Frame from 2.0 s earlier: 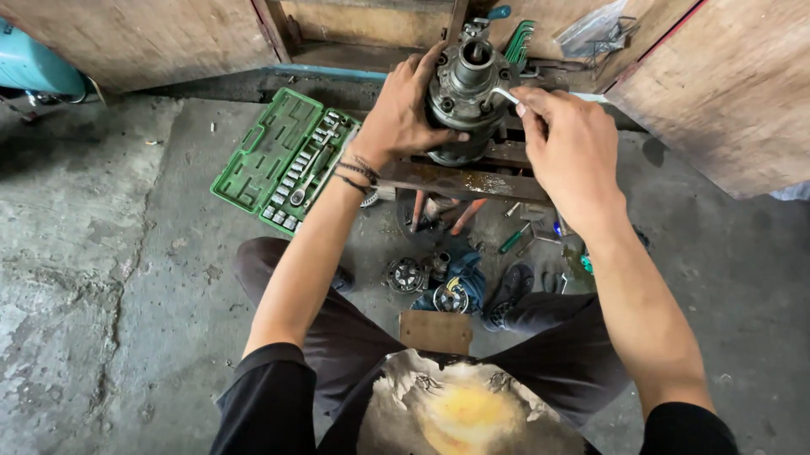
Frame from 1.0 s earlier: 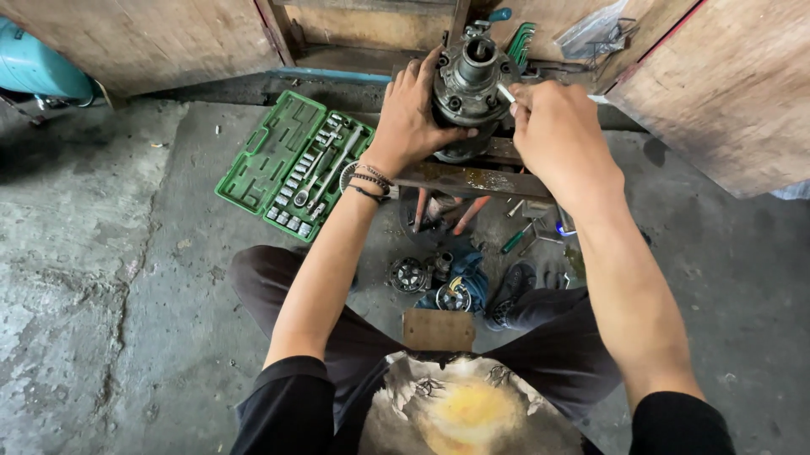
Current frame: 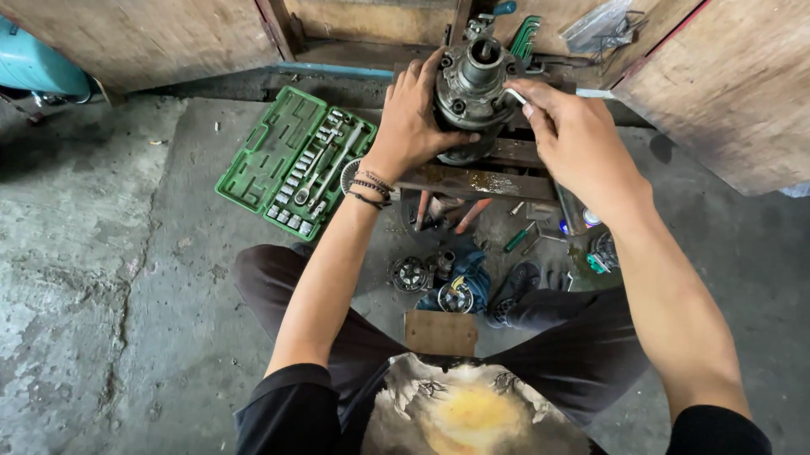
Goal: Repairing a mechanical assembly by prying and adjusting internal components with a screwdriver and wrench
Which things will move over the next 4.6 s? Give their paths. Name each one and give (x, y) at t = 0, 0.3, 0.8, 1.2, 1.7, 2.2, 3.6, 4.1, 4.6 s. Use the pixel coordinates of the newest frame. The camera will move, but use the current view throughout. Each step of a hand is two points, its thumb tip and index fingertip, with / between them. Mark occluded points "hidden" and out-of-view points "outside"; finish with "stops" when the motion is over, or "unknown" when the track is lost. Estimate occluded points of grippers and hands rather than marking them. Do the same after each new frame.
silver L-shaped hex wrench: (525, 104) (524, 101) (523, 102) (527, 105) (530, 106) (523, 113) (519, 110) (528, 134) (520, 127)
gray cylindrical metal compressor assembly: (475, 99) (475, 100) (480, 105) (482, 104) (481, 109) (477, 112) (486, 104) (483, 116) (480, 117)
left hand: (474, 140)/(442, 48) (473, 141)/(441, 50) (503, 96)/(524, 75) (487, 82)/(499, 33) (490, 91)/(504, 45) (490, 96)/(504, 50) (508, 132)/(495, 36) (520, 128)/(532, 99) (496, 121)/(510, 98)
right hand: (534, 112)/(512, 86) (532, 115)/(514, 91) (537, 113)/(515, 92) (542, 118)/(516, 89) (541, 117)/(521, 94) (536, 127)/(522, 107) (528, 130)/(516, 100) (536, 156)/(534, 139) (534, 154)/(532, 139)

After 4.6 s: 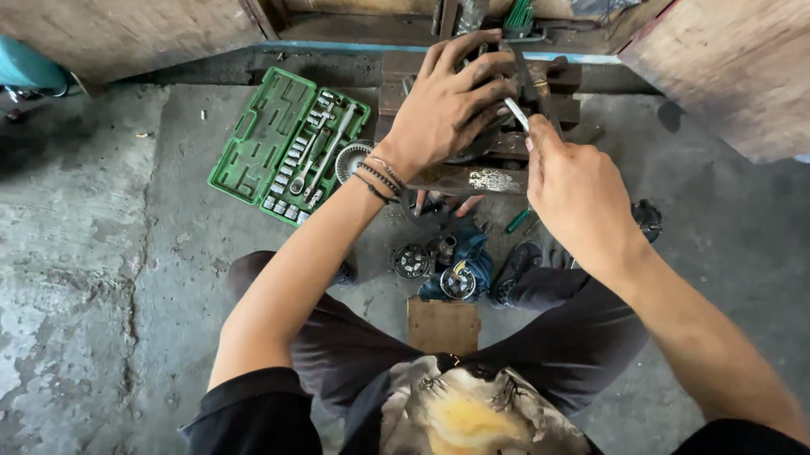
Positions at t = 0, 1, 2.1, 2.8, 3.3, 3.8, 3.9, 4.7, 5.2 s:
silver L-shaped hex wrench: (523, 120) (533, 121) (503, 57) (498, 68) (515, 34) (520, 97) (516, 96) (498, 101) (514, 80)
gray cylindrical metal compressor assembly: (478, 107) (462, 110) (466, 97) stops
left hand: (495, 111)/(510, 85) (486, 129)/(498, 108) (487, 118)/(484, 81) (489, 120)/(487, 91) (484, 123)/(490, 92) (487, 122)/(486, 48) (488, 119)/(496, 50) (487, 115)/(493, 92) (483, 114)/(490, 82)
right hand: (538, 150)/(536, 133) (554, 99)/(555, 114) (505, 47)/(522, 21) (487, 76)/(502, 38) (528, 35)/(539, 47) (530, 110)/(517, 82) (527, 107)/(512, 82) (509, 120)/(509, 90) (533, 86)/(508, 74)

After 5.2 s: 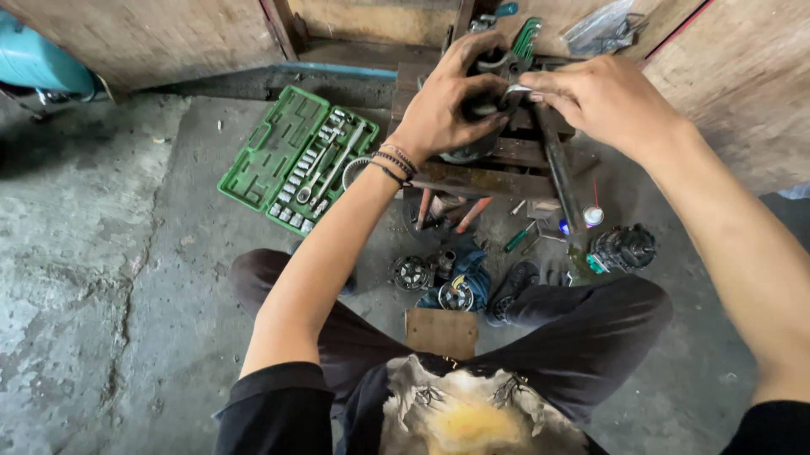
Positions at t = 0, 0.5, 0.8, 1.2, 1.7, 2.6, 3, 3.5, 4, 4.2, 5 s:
silver L-shaped hex wrench: (529, 88) (514, 74) (516, 73) (518, 48) (563, 94) (529, 104) (521, 112) (517, 117) (523, 78) (516, 71) (505, 69)
left hand: (500, 118)/(508, 89) (499, 119)/(502, 91) (498, 119)/(495, 94) (500, 117)/(500, 97) (500, 119)/(503, 93) (503, 97)/(524, 82) (512, 101)/(521, 96) (507, 103)/(517, 102) (507, 100)/(518, 85) (505, 102)/(509, 90) (508, 103)/(512, 91)
right hand: (546, 94)/(524, 83) (526, 52)/(523, 47) (514, 60)/(533, 48) (523, 43)/(537, 26) (577, 117)/(564, 98) (547, 125)/(537, 116) (537, 146)/(534, 122) (533, 150)/(534, 111) (565, 68)/(538, 53) (542, 43)/(524, 41) (524, 23)/(506, 11)

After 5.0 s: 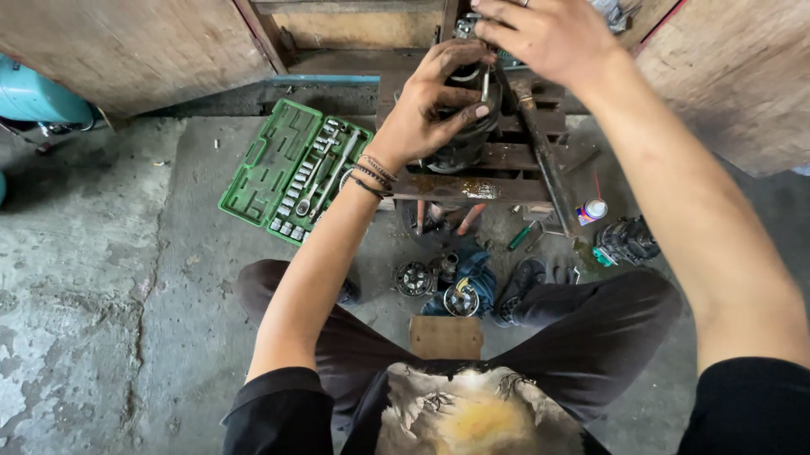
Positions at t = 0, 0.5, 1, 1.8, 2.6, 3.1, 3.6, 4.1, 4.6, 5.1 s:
silver L-shaped hex wrench: (486, 78) (489, 66) (529, 118) (500, 133) (486, 133) (495, 128) (517, 85) (494, 72) (484, 71) (491, 78)
right hand: (501, 31)/(482, 21) (506, 17)/(483, 0) (553, 142)/(539, 122) (513, 178)/(518, 142) (477, 194)/(505, 146) (516, 175)/(520, 150) (563, 77)/(540, 59) (516, 37)/(498, 21) (487, 22)/(473, 14) (491, 35)/(486, 12)

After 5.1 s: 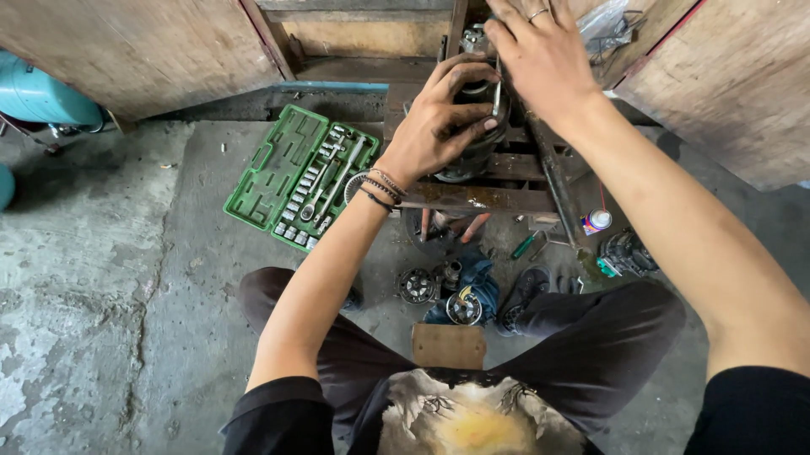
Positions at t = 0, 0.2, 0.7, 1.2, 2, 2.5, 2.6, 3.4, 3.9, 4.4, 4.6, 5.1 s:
silver L-shaped hex wrench: (497, 86) (499, 84) (530, 100) (517, 134) (501, 137) (504, 139) (511, 138) (502, 85) (492, 88) (496, 69) (503, 69) (526, 131)
left hand: (496, 127)/(501, 113) (495, 121)/(501, 105) (491, 117)/(502, 103) (492, 122)/(503, 109) (477, 134)/(508, 113) (476, 134)/(507, 113) (478, 134)/(506, 115) (489, 127)/(498, 115) (491, 126)/(494, 116) (489, 115)/(498, 104) (490, 117)/(501, 103) (494, 122)/(502, 109)
right hand: (499, 44)/(494, 22) (498, 58)/(486, 38) (554, 101)/(547, 88) (530, 161)/(522, 172) (505, 172)/(517, 157) (511, 165)/(519, 156) (528, 161)/(526, 149) (518, 49)/(503, 41) (494, 45)/(484, 33) (497, 23)/(496, 9) (516, 38)/(504, 24) (540, 152)/(535, 160)

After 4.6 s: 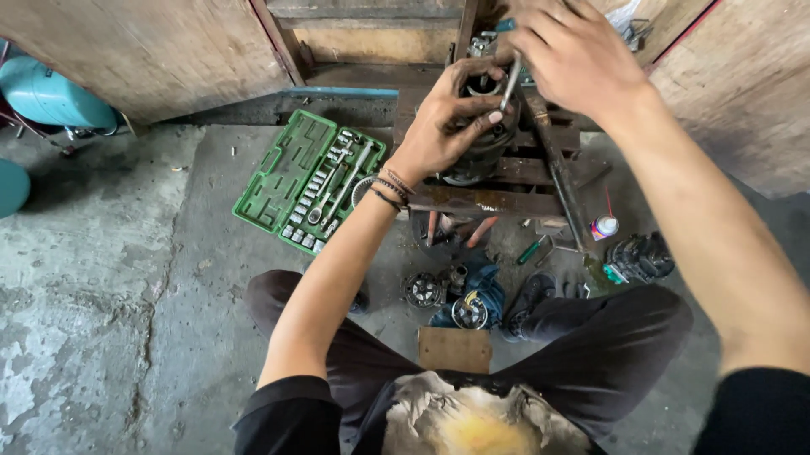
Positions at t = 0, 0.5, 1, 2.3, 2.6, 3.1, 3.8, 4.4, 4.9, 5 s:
silver L-shaped hex wrench: (514, 75) (536, 135) (526, 138) (518, 144) (510, 145) (499, 139) (516, 150) (499, 148) (504, 158) (526, 156)
left hand: (501, 120)/(512, 107) (504, 125)/(513, 113) (499, 126)/(511, 113) (490, 133)/(520, 117) (484, 138)/(516, 120) (481, 134)/(506, 116) (490, 132)/(522, 127) (474, 135)/(509, 123) (479, 135)/(512, 119) (482, 132)/(511, 119)
right hand: (527, 45)/(516, 31) (550, 156)/(544, 164) (539, 163)/(524, 163) (527, 177)/(529, 180) (512, 179)/(517, 173) (495, 176)/(505, 172) (516, 185)/(520, 186) (489, 190)/(500, 179) (495, 210)/(517, 154) (546, 192)/(538, 156)

